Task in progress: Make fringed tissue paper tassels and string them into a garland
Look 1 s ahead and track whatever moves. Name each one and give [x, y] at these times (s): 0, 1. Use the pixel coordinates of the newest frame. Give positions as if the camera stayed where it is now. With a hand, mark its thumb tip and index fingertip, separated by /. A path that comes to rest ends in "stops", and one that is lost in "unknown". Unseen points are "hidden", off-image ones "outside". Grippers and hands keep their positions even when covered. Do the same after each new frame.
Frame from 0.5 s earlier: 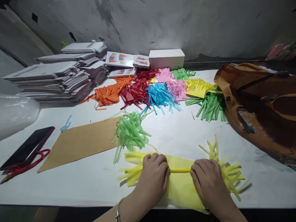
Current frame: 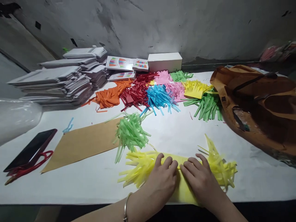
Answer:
yellow tissue paper tassel: [179, 166] [290, 212]
right hand: [188, 169]/[181, 169] outside/[277, 206]

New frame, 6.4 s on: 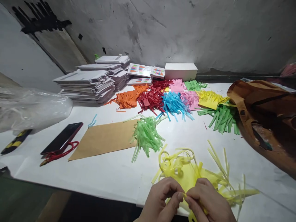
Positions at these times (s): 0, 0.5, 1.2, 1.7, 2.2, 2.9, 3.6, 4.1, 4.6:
yellow tissue paper tassel: [185, 196] [184, 195] [182, 199] [173, 198] [153, 136] [145, 119] stops
yellow tissue paper tassel: [188, 176] [188, 176] [188, 176] [188, 176] [198, 180] [206, 184] [195, 184] [195, 187] [189, 177]
left hand: [182, 193]/[181, 200] [181, 191]/[184, 197] [172, 197]/[178, 203] [173, 203]/[170, 208] [126, 133]/[127, 130] [182, 190]/[189, 177] [150, 171]/[161, 162] [184, 196]/[193, 192] [173, 172]/[171, 180]

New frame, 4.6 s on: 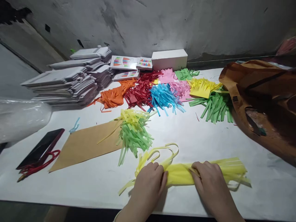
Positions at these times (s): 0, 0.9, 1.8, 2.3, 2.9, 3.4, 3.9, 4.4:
yellow tissue paper tassel: [179, 175] [177, 176] [180, 181] [180, 177] [176, 175] [177, 180] [174, 179] [172, 179]
left hand: [163, 171]/[161, 180] [157, 169]/[162, 163] [166, 185]/[175, 186] [163, 170]/[163, 176] [166, 172]/[169, 170] [162, 180]/[166, 186] [163, 178]/[168, 182] [166, 176]/[168, 181]
right hand: [194, 168]/[193, 172] [194, 188]/[181, 179] [195, 194]/[184, 183] [198, 178]/[198, 186] [186, 183]/[178, 181] [193, 178]/[189, 180] [187, 180]/[181, 179] [179, 180]/[177, 187]

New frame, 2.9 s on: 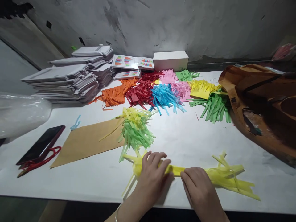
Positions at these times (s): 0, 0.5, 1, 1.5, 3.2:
left hand: [168, 168]/[170, 166] [164, 175]/[167, 181] [165, 174]/[169, 177] [168, 172]/[169, 177] unknown
right hand: [186, 178]/[179, 176] [193, 173]/[189, 176] [187, 175]/[182, 174] [180, 176]/[177, 182] unknown

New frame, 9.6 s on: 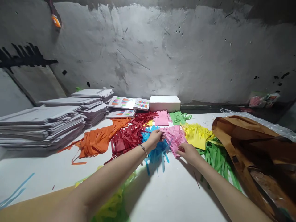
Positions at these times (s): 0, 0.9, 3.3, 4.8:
left hand: [167, 132]/[166, 132] [163, 148]/[165, 151] [175, 150]/[173, 150] [169, 152]/[173, 152]
right hand: [175, 151]/[178, 149] [176, 153]/[179, 152] [233, 218]/outside [174, 153]/[177, 154]

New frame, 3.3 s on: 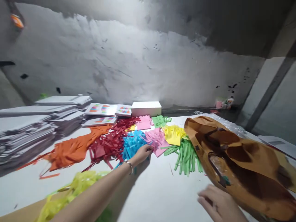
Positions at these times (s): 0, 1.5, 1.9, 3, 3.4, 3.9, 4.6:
pink fringed tissue sheet: hidden [154, 142] [156, 144] [160, 145] [195, 163] [199, 189] outside
bunch of pink fringed tissue sheets: [157, 141] [150, 139] [151, 139] [155, 139] [157, 140] [159, 119] [168, 153]
left hand: [154, 150]/[153, 151] [149, 153]/[153, 152] [153, 156]/[156, 151] [156, 145]/[155, 142] [152, 133]/[150, 132] [154, 115]/[152, 113] outside
right hand: [189, 188]/[187, 195] [154, 153]/[156, 153] [156, 149]/[159, 147] [164, 149]/[166, 146] [216, 174]/[220, 161] unknown

